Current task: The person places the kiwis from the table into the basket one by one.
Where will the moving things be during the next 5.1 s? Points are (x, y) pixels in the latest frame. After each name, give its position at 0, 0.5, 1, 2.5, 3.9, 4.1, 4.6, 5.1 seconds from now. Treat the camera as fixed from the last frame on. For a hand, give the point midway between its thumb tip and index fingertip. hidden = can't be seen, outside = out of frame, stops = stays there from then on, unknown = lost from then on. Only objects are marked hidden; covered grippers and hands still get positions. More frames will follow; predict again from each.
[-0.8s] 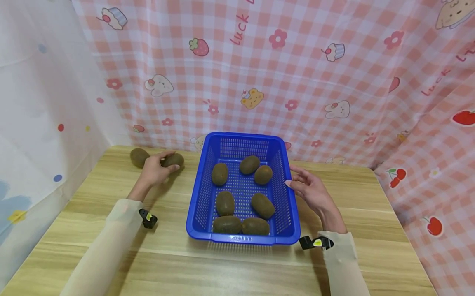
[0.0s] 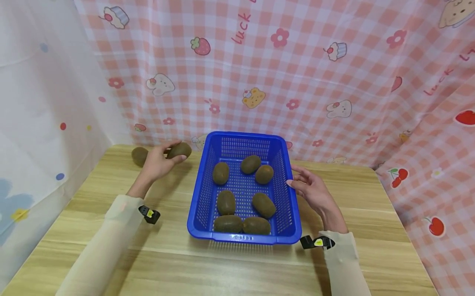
brown kiwi: (180, 151) (186, 147) (193, 144) (224, 152) (257, 192) stops
left hand: (184, 148) (191, 144) (198, 141) (229, 151) (205, 138) (200, 138) (186, 136) (172, 136)

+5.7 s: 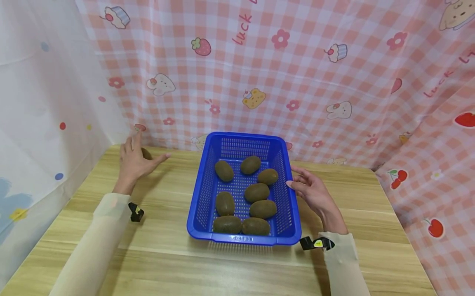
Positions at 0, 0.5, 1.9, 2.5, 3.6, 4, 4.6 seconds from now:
brown kiwi: (145, 155) (142, 155) (153, 156) (167, 148) (200, 146) (214, 151) (227, 158)
left hand: (157, 143) (151, 148) (158, 152) (172, 146) (205, 146) (219, 151) (232, 157)

